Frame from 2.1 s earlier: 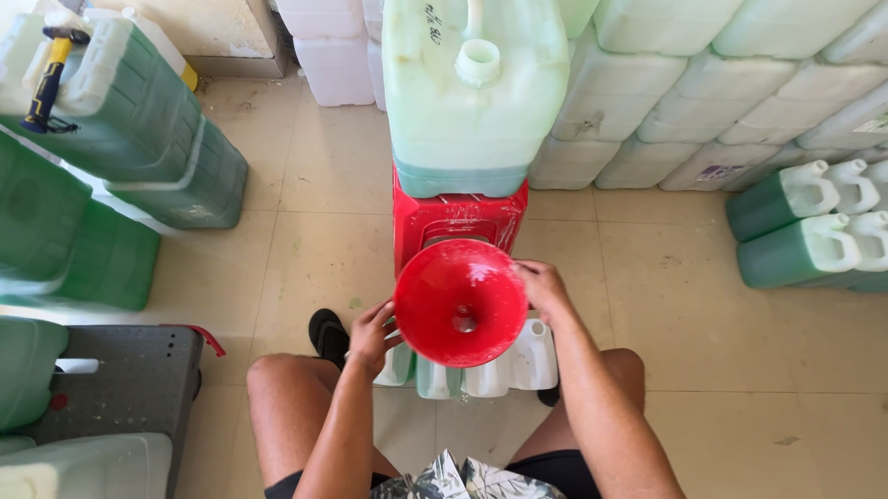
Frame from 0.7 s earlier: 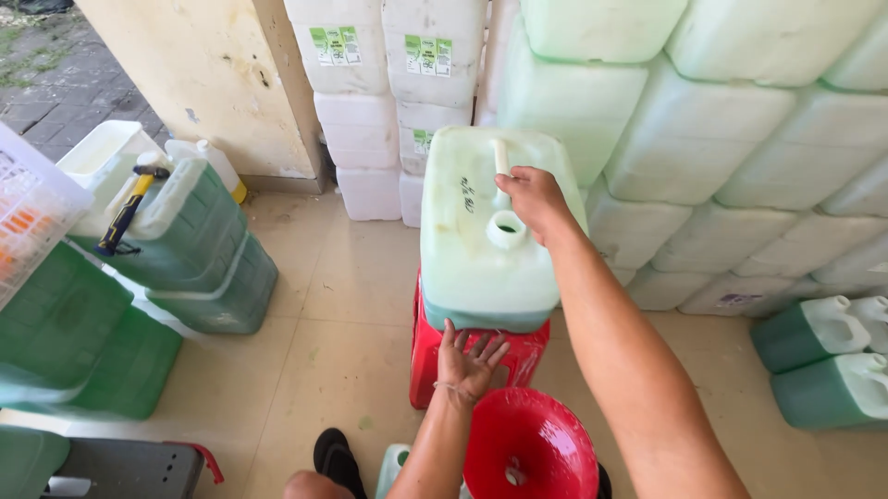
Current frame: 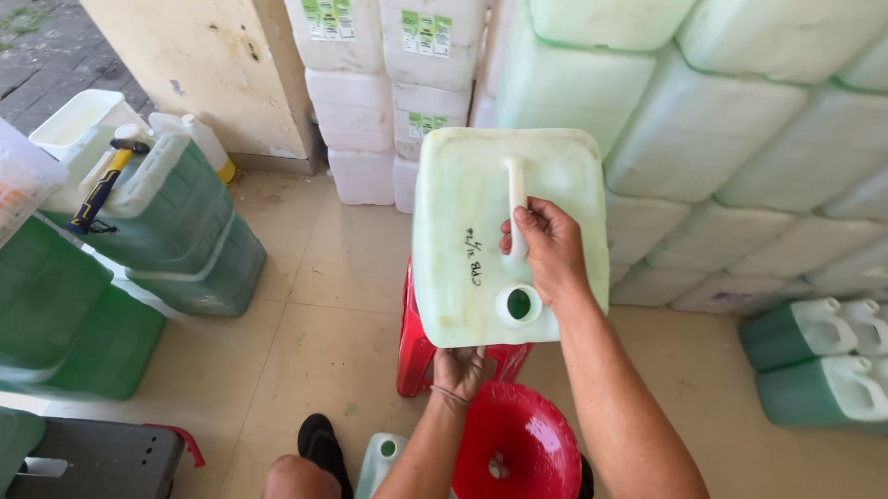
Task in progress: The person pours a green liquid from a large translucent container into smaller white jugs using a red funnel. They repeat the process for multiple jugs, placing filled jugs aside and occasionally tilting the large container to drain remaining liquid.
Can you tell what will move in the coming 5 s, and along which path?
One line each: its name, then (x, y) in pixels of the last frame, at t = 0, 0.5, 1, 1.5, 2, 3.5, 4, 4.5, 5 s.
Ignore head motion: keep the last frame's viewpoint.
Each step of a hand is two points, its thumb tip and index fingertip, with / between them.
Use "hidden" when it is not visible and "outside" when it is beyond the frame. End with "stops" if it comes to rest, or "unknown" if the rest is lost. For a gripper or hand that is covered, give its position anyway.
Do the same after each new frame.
red funnel: (516, 445) (512, 452) (510, 465) (513, 461) stops
large translucent container: (509, 236) (523, 273) (521, 279) (521, 273) (522, 280) (516, 282) stops
left hand: (447, 325)/(463, 312) (460, 428)/(447, 408) (463, 461)/(454, 428) stops
right hand: (517, 208)/(508, 206) (536, 262)/(524, 266) (534, 341)/(527, 341) (544, 372)/(536, 364) (549, 379)/(539, 375) (543, 384)/(529, 379) stops

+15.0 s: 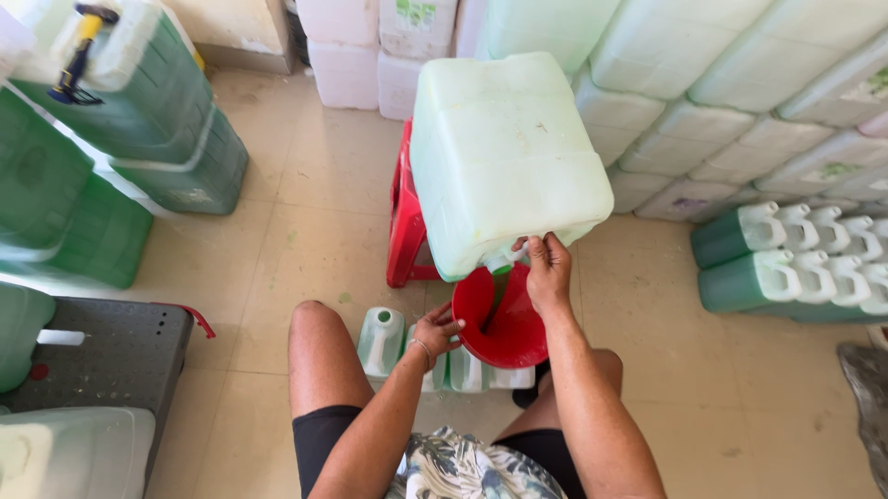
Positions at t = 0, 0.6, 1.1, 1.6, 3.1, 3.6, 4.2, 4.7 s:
red funnel: (502, 317) (507, 315) (510, 310) (505, 306) (507, 291) (556, 293) (555, 304) (553, 303)
large translucent container: (508, 161) (518, 146) (506, 106) (489, 89) stops
left hand: (463, 321)/(452, 302) (463, 325)/(452, 305) (466, 322)/(453, 304) (461, 321)/(449, 306) (444, 293)/(443, 285) (496, 284)/(491, 280) (495, 297)/(487, 286) (410, 342)/(408, 335)
right hand: (533, 236)/(520, 240) (544, 115)/(531, 139) (524, 38)/(515, 60) (497, 49)/(496, 34) (553, 289)/(550, 286) (600, 300)/(595, 298) (598, 314)/(596, 310) (616, 342)/(625, 342)

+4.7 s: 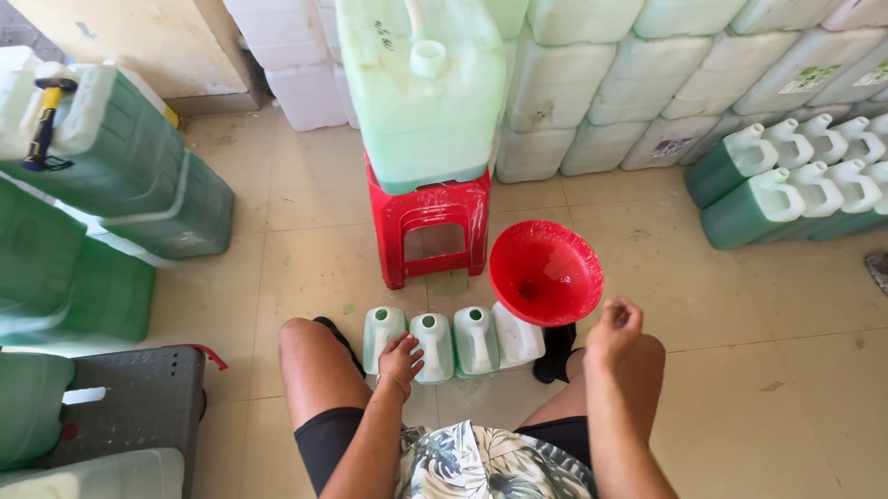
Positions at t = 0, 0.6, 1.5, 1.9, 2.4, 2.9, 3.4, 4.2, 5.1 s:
small white jug: (383, 338) (381, 343) (374, 378) (398, 401) (529, 393) (656, 318) (670, 251) (684, 175) (688, 181)
small white jug: (431, 347) (431, 347) (424, 366) (460, 385) (623, 410) (775, 394) (791, 319) (714, 234) (707, 228)
left hand: (411, 338)/(410, 333) (387, 347)/(377, 343) (382, 379)/(379, 386) (423, 418)/(395, 423) (551, 405)/(527, 402) (664, 321)/(647, 332) (680, 253)/(659, 263) (693, 180)/(677, 188) (661, 233)/(653, 246)
right hand: (610, 301)/(619, 299) (440, 358)/(442, 360) (429, 388)/(432, 388) (458, 409)/(461, 406) (598, 435)/(601, 432) (763, 407)/(756, 414) (769, 334)/(776, 339) (705, 258)/(699, 260) (742, 261)/(744, 263)

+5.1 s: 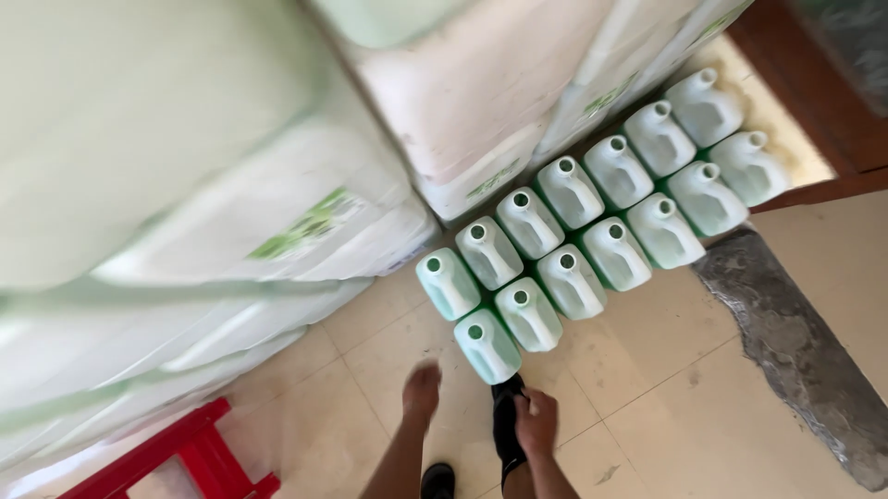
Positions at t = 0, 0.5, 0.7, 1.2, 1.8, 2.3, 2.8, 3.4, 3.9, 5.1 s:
left hand: (435, 368)/(438, 376) outside/(371, 490) outside outside outside outside outside outside outside outside
right hand: (517, 392)/(524, 385) (538, 477)/(540, 475) outside outside outside outside outside outside outside outside

